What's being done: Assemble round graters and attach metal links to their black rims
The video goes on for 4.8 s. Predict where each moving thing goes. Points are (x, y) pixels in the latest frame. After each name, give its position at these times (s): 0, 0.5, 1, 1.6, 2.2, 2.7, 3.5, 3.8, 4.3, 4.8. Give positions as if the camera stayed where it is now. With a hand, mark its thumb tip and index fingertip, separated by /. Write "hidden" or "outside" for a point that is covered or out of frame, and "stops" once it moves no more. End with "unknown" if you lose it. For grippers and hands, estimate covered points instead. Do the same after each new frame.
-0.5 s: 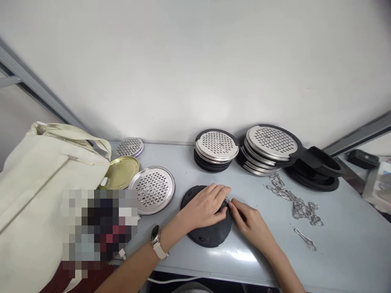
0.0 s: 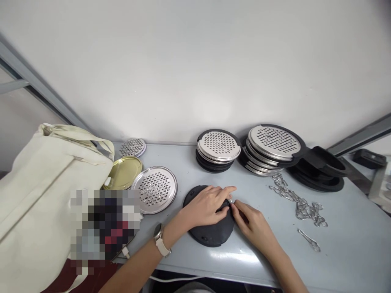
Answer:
left hand: (227, 207)/(238, 190) (225, 205)/(237, 193) (228, 208)/(235, 196) (229, 208)/(237, 204) (229, 209)/(239, 205) (228, 208)/(238, 205) (228, 209)/(240, 199) (229, 209)/(237, 203) (227, 209)/(238, 202) (229, 212)/(236, 197)

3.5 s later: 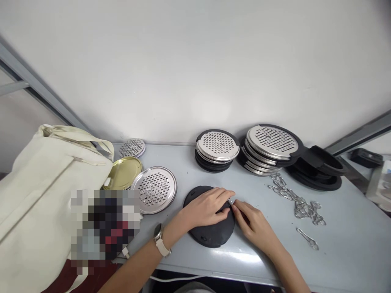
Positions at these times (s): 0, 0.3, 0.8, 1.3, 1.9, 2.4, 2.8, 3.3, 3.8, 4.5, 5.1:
left hand: (228, 209)/(239, 198) (228, 208)/(236, 202) (226, 209)/(237, 201) (228, 212)/(235, 197) (227, 211)/(234, 197) (229, 211)/(234, 204) (229, 212)/(232, 205) (228, 212)/(233, 203) (229, 210)/(229, 204) (224, 201)/(221, 199) (225, 206)/(222, 205)
right hand: (234, 208)/(234, 216) (233, 208)/(231, 214) (234, 208)/(235, 217) (234, 209)/(239, 219) (233, 211)/(243, 222) (232, 211)/(241, 221) (232, 211)/(241, 222) (233, 212)/(240, 222) (233, 211)/(241, 221) (233, 210)/(238, 219) (232, 207)/(233, 213)

